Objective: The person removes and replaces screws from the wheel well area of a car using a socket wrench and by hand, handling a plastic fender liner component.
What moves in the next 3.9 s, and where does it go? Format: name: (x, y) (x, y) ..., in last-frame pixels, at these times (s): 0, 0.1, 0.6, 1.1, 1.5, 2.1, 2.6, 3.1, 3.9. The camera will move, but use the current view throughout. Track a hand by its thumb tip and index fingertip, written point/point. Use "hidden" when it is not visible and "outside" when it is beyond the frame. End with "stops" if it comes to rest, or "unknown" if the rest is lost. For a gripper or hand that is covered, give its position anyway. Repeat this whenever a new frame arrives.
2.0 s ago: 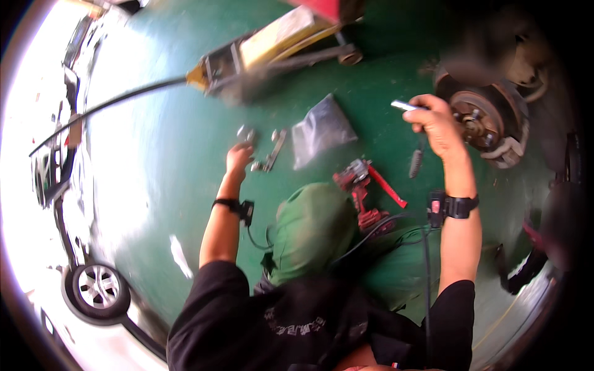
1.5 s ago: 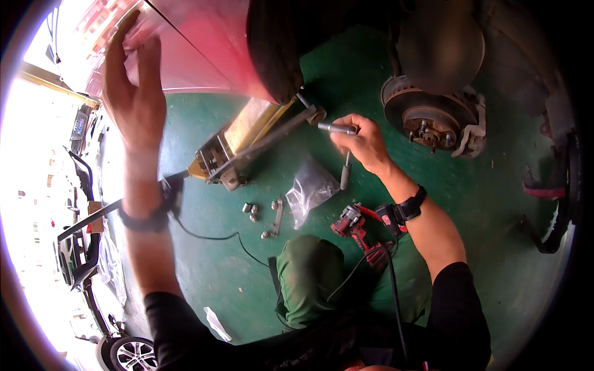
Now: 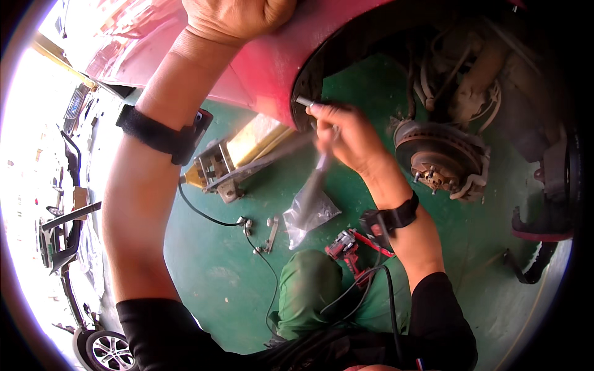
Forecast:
ratchet socket wrench: (328, 147) (324, 121) (326, 118) (318, 135) (316, 155) (322, 125) (323, 118) stops
right hand: (318, 105)/(315, 110) (311, 113)/(318, 109) (314, 114)/(320, 106) (308, 115)/(314, 113) (316, 106)/(316, 117) (308, 112)/(314, 109) stops

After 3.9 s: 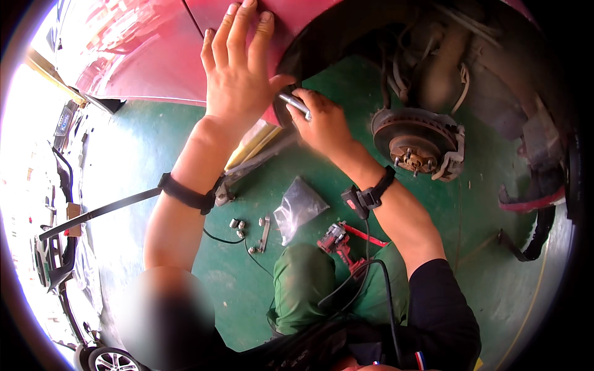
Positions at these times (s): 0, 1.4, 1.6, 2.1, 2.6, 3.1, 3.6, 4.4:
ratchet socket wrench: (303, 110) (299, 144) (301, 112) (307, 109) (304, 140) (306, 107) (305, 107) (300, 106)
left hand: (291, 76)/(277, 10) (293, 77)/(281, 10) (291, 76)/(278, 12) (292, 75)/(279, 11) (289, 76)/(277, 12) (289, 77)/(278, 12) (287, 76)/(278, 12) (273, 89)/(262, 28)
right hand: (290, 109)/(297, 98) (294, 102)/(293, 106) (292, 105)/(297, 96) (292, 102)/(297, 97) (299, 91)/(295, 110) (291, 100)/(294, 100) (292, 103)/(296, 96) (290, 103)/(293, 101)

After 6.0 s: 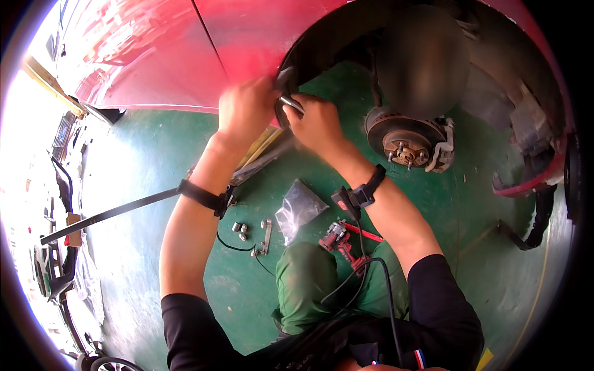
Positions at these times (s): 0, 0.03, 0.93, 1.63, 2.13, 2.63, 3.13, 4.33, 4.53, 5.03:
ratchet socket wrench: (294, 106) (295, 106) (291, 104) (296, 110) (340, 158) (339, 162) (367, 168) (344, 201) (351, 197) (335, 197)
small dark plastic strip: (286, 79) (285, 79) (281, 81) (278, 81) (315, 108) (332, 126) hidden (204, 312) stops
left hand: (274, 92)/(263, 94) (274, 91)/(262, 94) (273, 92)/(262, 94) (273, 96)/(264, 97) (310, 128)/(305, 128) (339, 142)/(337, 142) (314, 153)/(309, 153) (269, 229)/(269, 231) (253, 248)/(253, 247) (294, 218)/(292, 210)
right hand: (289, 105)/(293, 105) (287, 104)/(291, 106) (287, 102)/(293, 104) (291, 103)/(295, 100) (334, 139)/(332, 144) (339, 152)/(344, 153) (362, 148)/(365, 148) (325, 179)/(327, 181) (332, 173)/(333, 177) (331, 159)/(329, 166)

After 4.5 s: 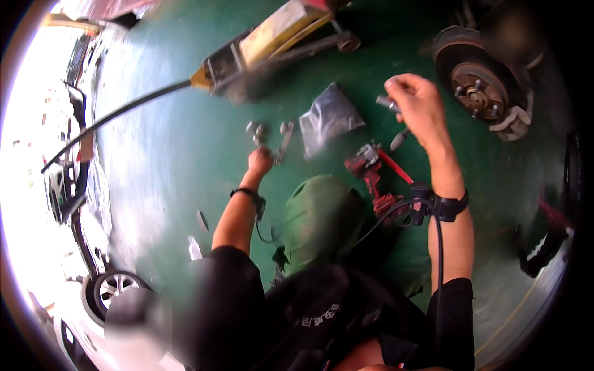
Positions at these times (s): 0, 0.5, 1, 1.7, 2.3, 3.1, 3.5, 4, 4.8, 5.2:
ratchet socket wrench: (403, 122) (384, 115) (395, 87) (392, 105) (390, 104) (389, 105) (388, 121) (383, 126) (387, 126) (374, 107)
dusty plastic fender liner: hidden hidden hidden hidden hidden hidden (424, 18) (410, 28) (425, 21) (425, 21)
left hand: (268, 156)/(268, 154) (323, 129)/(321, 118) (381, 103)/(371, 113) outside outside outside outside (387, 35)/(384, 39) (306, 59)/(315, 74) (233, 146)/(232, 153)
right hand: (386, 84)/(385, 89) (389, 64)/(385, 74) (416, 54)/(405, 57) (404, 60)/(403, 71) (395, 60)/(398, 71) (396, 60)/(396, 70) (389, 74)/(392, 84) (387, 84)/(391, 93) (396, 91)/(394, 97) (392, 79)/(385, 85)

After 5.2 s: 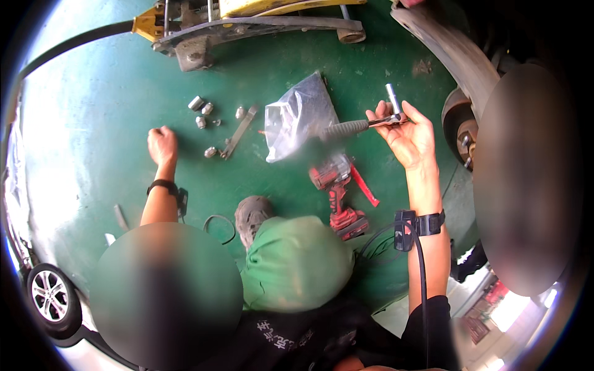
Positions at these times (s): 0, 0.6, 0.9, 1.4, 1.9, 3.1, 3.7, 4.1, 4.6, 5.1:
ratchet socket wrench: (373, 123) (347, 43) (376, 17) (389, 17) (389, 11) (386, 16) (358, 12) hidden hidden hidden
left hand: (166, 122)/(163, 129) (165, 136)/(162, 141) (164, 135)/(162, 141) (164, 134)/(161, 140) (164, 133)/(161, 139) (166, 134)/(164, 139) (172, 96)/(173, 102) (339, 7)/(327, 13) outside outside
right hand: (406, 103)/(395, 105) (333, 46)/(349, 40) (364, 22)/(380, 17) (380, 20)/(389, 13) (375, 11)/(384, 6) (381, 17)/(388, 20) (373, 16)/(378, 15) (366, 18)/(371, 16) (366, 28)/(374, 23) (367, 57)/(381, 46)

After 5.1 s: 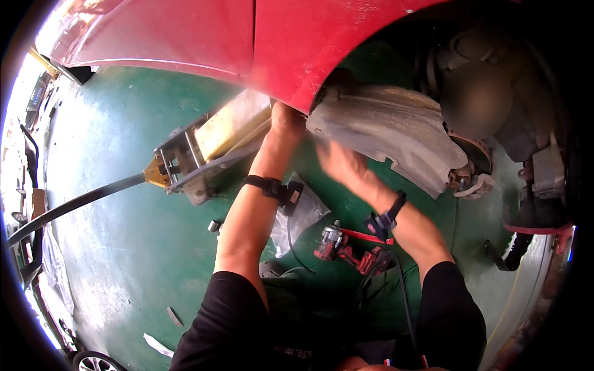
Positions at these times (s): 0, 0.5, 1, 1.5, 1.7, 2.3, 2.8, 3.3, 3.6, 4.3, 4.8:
ratchet socket wrench: hidden hidden hidden (319, 123) (310, 137) (331, 111) (328, 113) (302, 143) (315, 137) (310, 128) (309, 121)
dusty plastic fender liner: (385, 128) (385, 128) (385, 128) (432, 142) (451, 153) stops
left hand: (291, 81)/(306, 75) (285, 77)/(306, 74) (288, 81)/(305, 77) (301, 85)/(308, 82) (288, 80)/(298, 79) (303, 90)/(311, 86) (317, 102)/(312, 90) (296, 82)/(305, 84) (303, 85)/(312, 84) (294, 84)/(303, 82) (303, 90)/(306, 78)
right hand: (320, 148)/(328, 131) (317, 151)/(325, 136) (338, 122)/(347, 111) (342, 149)/(345, 148) (313, 153)/(323, 149) (350, 122)/(353, 108) (348, 124)/(349, 118) (299, 174)/(304, 173) (346, 173)/(349, 169) (322, 133)/(318, 143) (324, 130)/(332, 125)

